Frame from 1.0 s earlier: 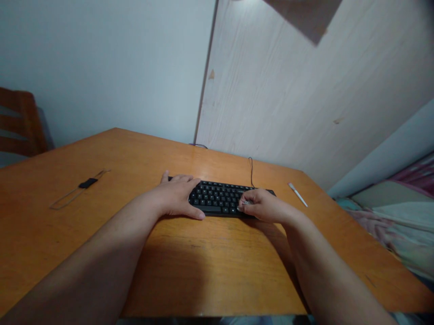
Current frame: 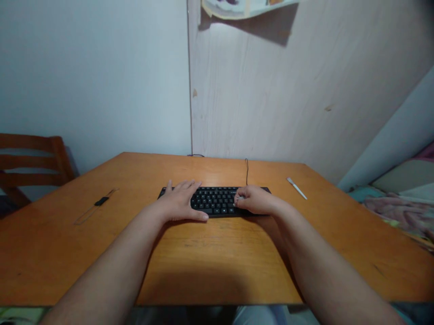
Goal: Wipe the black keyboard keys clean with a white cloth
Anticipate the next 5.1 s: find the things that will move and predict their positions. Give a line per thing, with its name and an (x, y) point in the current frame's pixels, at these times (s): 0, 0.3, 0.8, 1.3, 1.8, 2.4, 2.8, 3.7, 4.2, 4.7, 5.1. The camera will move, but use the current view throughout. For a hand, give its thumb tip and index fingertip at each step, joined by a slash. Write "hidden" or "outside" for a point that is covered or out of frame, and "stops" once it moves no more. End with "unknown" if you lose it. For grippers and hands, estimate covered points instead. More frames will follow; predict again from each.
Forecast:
small white cloth: (238, 199) (243, 199) (237, 202) (236, 193) (241, 186) (239, 192) (241, 194) (248, 189) (243, 186) (253, 184) (255, 186)
left hand: (205, 218)/(201, 183) (209, 218)/(206, 181) (218, 220)/(213, 184) stops
right hand: (241, 204)/(240, 206) (244, 206)/(245, 208) (237, 208)/(237, 210) (236, 197)/(236, 199) (241, 190)/(240, 193) (240, 194)/(239, 196) (241, 198)/(241, 202) (248, 192)/(249, 195) (242, 187)/(242, 188) (251, 184)/(252, 187) (253, 186)/(254, 189)

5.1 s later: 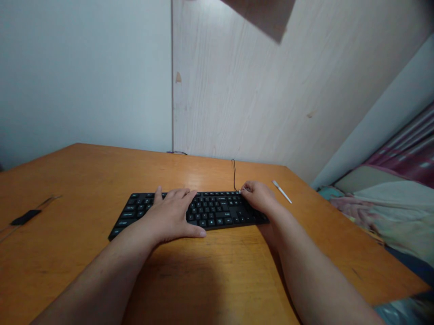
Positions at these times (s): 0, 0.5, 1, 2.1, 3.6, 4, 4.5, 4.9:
small white cloth: (243, 190) (236, 191) (233, 194) (239, 194) (234, 198) (245, 198) (240, 197) (236, 199)
right hand: (241, 191)/(243, 194) (234, 192)/(235, 194) (233, 195)/(234, 198) (238, 196)/(239, 199) (235, 203)/(235, 203) (245, 202)/(246, 203) (240, 203)/(240, 205) (237, 203)/(238, 205)

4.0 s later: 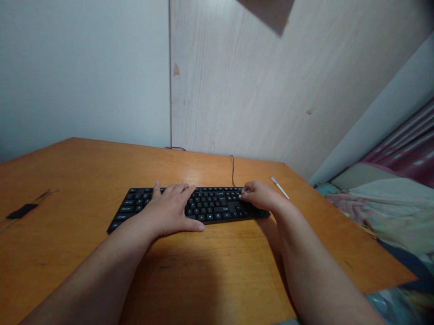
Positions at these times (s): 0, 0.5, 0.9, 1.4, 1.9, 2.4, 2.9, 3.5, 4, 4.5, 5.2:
small white cloth: (243, 193) (238, 193) (234, 194) (240, 201) (241, 207) (237, 208) (248, 204) (249, 206) (243, 191) (245, 187) (262, 207)
right hand: (243, 197)/(244, 198) (238, 198)/(238, 201) (235, 198)/(236, 200) (241, 206)/(242, 206) (244, 212)/(242, 211) (241, 214)/(238, 214) (249, 208)/(248, 209) (250, 210)/(250, 211) (244, 194)/(243, 194) (245, 190)/(246, 191) (262, 211)/(262, 212)

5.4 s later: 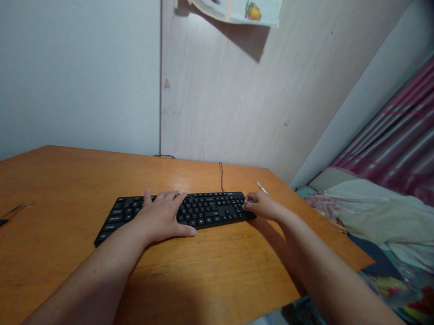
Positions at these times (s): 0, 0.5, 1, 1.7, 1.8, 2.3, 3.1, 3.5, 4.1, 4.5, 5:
small white cloth: (245, 203) (236, 189) (243, 201) (253, 209) (251, 206) (243, 192) (246, 193) (254, 206) (249, 216) (234, 220) (215, 224)
right hand: (247, 207)/(247, 208) (238, 192)/(238, 194) (245, 205)/(244, 206) (256, 212)/(253, 213) (253, 209)/(251, 209) (243, 196)/(242, 196) (246, 196)/(248, 198) (254, 208)/(256, 209) (250, 219)/(250, 221) (237, 222)/(236, 223) (216, 225)/(216, 225)

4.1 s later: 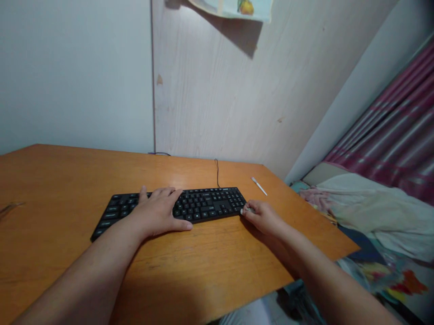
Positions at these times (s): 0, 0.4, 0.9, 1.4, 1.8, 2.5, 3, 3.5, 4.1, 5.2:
small white cloth: (244, 210) (229, 214) (210, 218) (221, 216) (211, 219) (182, 227) (155, 233) hidden hidden (222, 216)
left hand: (191, 225)/(183, 191) (192, 227)/(184, 192) (192, 228)/(184, 192) (193, 229)/(185, 193) (191, 209)/(182, 189) unknown
right hand: (245, 213)/(245, 215) (232, 216)/(231, 217) (211, 219)/(211, 219) (223, 217)/(222, 218) (213, 220)/(213, 221) (184, 227)/(184, 228) (157, 234)/(158, 235) (123, 242)/(128, 242) (112, 244)/(121, 241) (225, 218)/(225, 218)

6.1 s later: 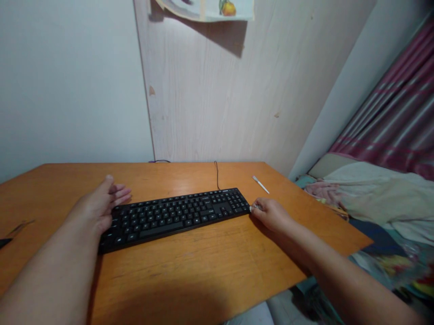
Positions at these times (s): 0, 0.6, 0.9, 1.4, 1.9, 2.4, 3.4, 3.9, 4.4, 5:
small white cloth: (253, 209) (250, 195) (238, 188) (221, 188) (204, 188) (183, 192) (132, 201) (119, 199) (108, 197) (128, 187)
left hand: (112, 180)/(125, 188) (112, 180)/(124, 189) (111, 180)/(125, 188) (106, 181)/(121, 188) (98, 181)/(119, 186) (92, 182)/(119, 189) (67, 186)/(103, 189) (57, 190)/(102, 191) unknown
right hand: (254, 210)/(254, 212) (248, 196)/(248, 199) (238, 190)/(240, 192) (222, 190)/(224, 191) (204, 194)/(207, 193) (184, 197)/(188, 197) (134, 206)/(138, 206) (119, 207)/(123, 208) (110, 195)/(114, 196) (126, 187)/(132, 189)

